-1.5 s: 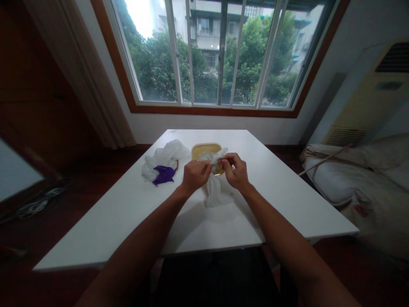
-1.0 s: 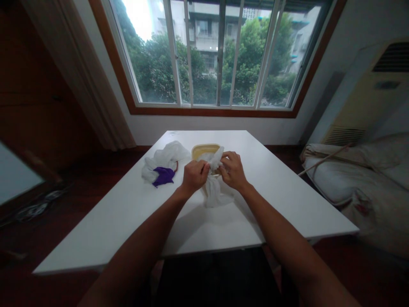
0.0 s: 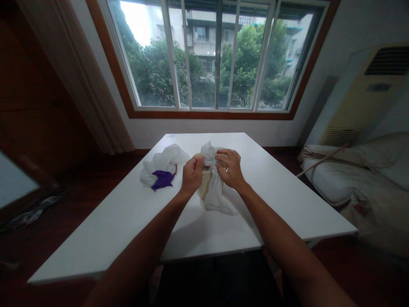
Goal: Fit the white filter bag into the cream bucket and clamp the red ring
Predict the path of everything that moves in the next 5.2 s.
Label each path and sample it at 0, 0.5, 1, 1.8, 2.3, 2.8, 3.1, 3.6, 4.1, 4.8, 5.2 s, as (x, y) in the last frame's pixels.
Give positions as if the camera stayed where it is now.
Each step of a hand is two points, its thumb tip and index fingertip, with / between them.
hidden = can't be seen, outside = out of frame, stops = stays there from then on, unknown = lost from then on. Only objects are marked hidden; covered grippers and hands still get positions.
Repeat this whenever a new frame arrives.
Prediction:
white filter bag: (214, 179) (213, 179) (212, 180) (210, 185) (209, 184) (211, 182) (209, 182) (210, 183) (210, 178) (208, 184) (206, 183)
left hand: (203, 157)/(206, 166) (211, 164)/(209, 161) (211, 163)/(208, 166) (210, 163)/(208, 166) (205, 160)/(203, 163) (211, 163)/(207, 159) (206, 162)/(205, 163) (205, 164)/(208, 163) (205, 163)/(206, 164) (205, 161)/(206, 162) (204, 159)/(205, 161)
right hand: (217, 165)/(215, 162) (215, 164)/(215, 164) (217, 163)/(216, 165) (216, 163)/(213, 161) (220, 160)/(220, 163) (223, 159)/(222, 161) (220, 162)/(219, 163) (213, 155)/(209, 152) (218, 145)/(215, 144) (209, 164)/(212, 165) (208, 166)/(211, 168)

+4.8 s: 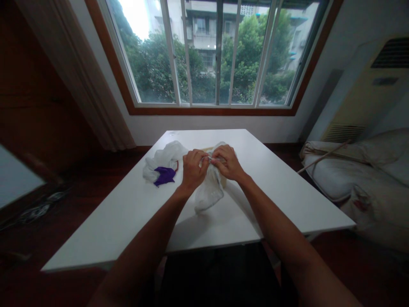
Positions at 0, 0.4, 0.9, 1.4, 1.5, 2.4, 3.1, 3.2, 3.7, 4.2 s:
white filter bag: (210, 179) (208, 179) (209, 178) (212, 173) (212, 173) (212, 168) (205, 151) (205, 151) (208, 152) (209, 153)
left hand: (207, 158)/(208, 158) (206, 156)/(207, 157) (209, 158)/(212, 156) (201, 155)/(202, 152) (205, 157)/(208, 152) (208, 158)/(211, 156) (199, 150)/(193, 147) (200, 151)/(195, 149) (169, 149)/(171, 153) (172, 149)/(162, 145)
right hand: (211, 160)/(214, 161) (210, 162)/(213, 164) (216, 157)/(215, 158) (217, 156)/(216, 158) (216, 156)/(216, 158) (219, 156)/(218, 158) (221, 154)/(222, 148) (219, 155)/(220, 150) (240, 148)/(240, 148) unknown

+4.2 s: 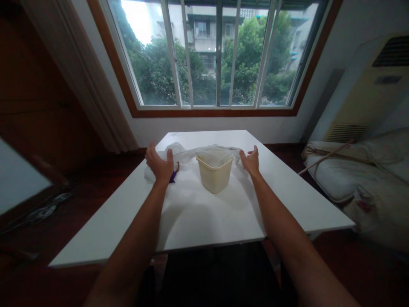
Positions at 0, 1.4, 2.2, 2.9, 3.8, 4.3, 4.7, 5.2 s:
white filter bag: (208, 154) (217, 160) (220, 168) (216, 175) (219, 180) (218, 175) (217, 174) (216, 172)
cream bucket: (215, 172) (215, 172) (215, 172) (215, 172) (213, 167) (215, 163) (213, 164) (211, 165)
white plastic bag with purple patch: (152, 172) (152, 172) (152, 172) (152, 172) (152, 172) (152, 172) (152, 172) (165, 163)
left hand: (172, 151)/(163, 146) (204, 164)/(205, 163) (209, 170)/(203, 178) (207, 170)/(198, 153) unknown

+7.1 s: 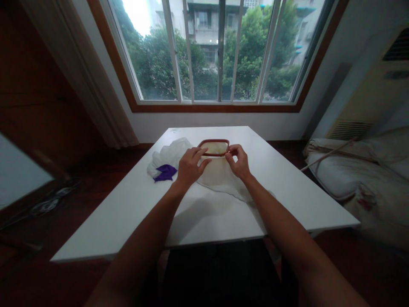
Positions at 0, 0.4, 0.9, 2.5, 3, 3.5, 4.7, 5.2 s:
white filter bag: (218, 176) (218, 176) (218, 176) (219, 177) (219, 172) (220, 169) (213, 173) (209, 170)
red ring: (214, 148) (213, 148) (214, 149) (216, 151) (219, 147) (221, 147) (212, 150) (208, 140)
left hand: (210, 160)/(208, 149) (207, 159)/(206, 149) (206, 159)/(206, 153) (216, 170)/(200, 146) (216, 182)/(210, 160) (176, 164)/(165, 157) (207, 170)/(195, 151) (210, 164)/(186, 142)
right hand: (227, 154)/(229, 152) (229, 151)/(228, 149) (227, 152)/(225, 149) (217, 171)/(215, 154) (224, 182)/(221, 167) (232, 175)/(233, 155) (224, 180)/(221, 170) (218, 171)/(217, 162)

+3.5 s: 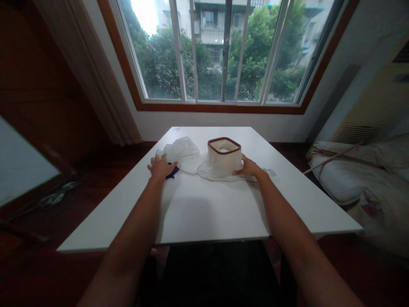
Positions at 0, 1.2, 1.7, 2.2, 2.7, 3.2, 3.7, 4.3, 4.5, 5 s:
white filter bag: (222, 168) (216, 172) (212, 169) (150, 156) (157, 154) (152, 160) (152, 160) (152, 160) (158, 155) (155, 152)
cream bucket: (224, 158) (216, 163) (213, 157) (140, 152) (149, 152) (149, 154) (149, 154) (149, 154) (148, 153) (143, 145)
red ring: (224, 146) (216, 149) (212, 139) (138, 138) (147, 141) (147, 140) (147, 140) (147, 140) (147, 140) (142, 135)
left hand: (179, 162)/(168, 155) (210, 168)/(198, 150) (213, 163)/(190, 141) (160, 155)/(127, 151) (167, 158)/(135, 155) (203, 163)/(199, 165) (203, 170)/(201, 173) (189, 154)/(188, 151) (160, 147)/(152, 136) (160, 146)/(154, 144)
right hand: (235, 175)/(236, 155) (227, 179)/(223, 169) (221, 170)/(220, 161) (222, 171)/(223, 164) (224, 172)/(224, 169) (227, 169)/(229, 170) (226, 169)/(229, 172) stops

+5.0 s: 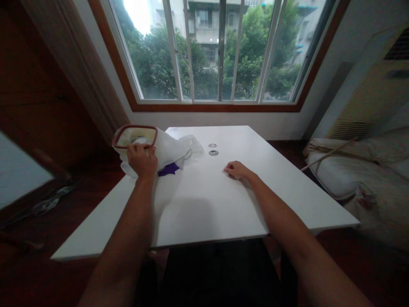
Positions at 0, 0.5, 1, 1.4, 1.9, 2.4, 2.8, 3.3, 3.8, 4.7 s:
white filter bag: (150, 153) (204, 148) (214, 161) (214, 167) (213, 168) (214, 166) (206, 159) stops
cream bucket: (137, 147) (204, 145) (213, 155) (213, 160) (212, 161) (212, 160) (208, 155) stops
red ring: (135, 137) (204, 141) (212, 146) (212, 149) (211, 150) (213, 148) (213, 149) (216, 148) stops
left hand: (155, 148)/(149, 146) (202, 158)/(202, 158) (209, 162)/(208, 159) (209, 162)/(206, 155) (212, 168)/(192, 145) (215, 173)/(195, 146) (210, 170)/(196, 144) (212, 170)/(200, 145) stops
right hand: (225, 171)/(228, 174) (227, 152)/(226, 149) (230, 150)/(231, 145) (228, 151)/(230, 144) (221, 156)/(222, 153) (226, 152)/(227, 154) (226, 152)/(227, 149) (218, 157)/(220, 163) stops

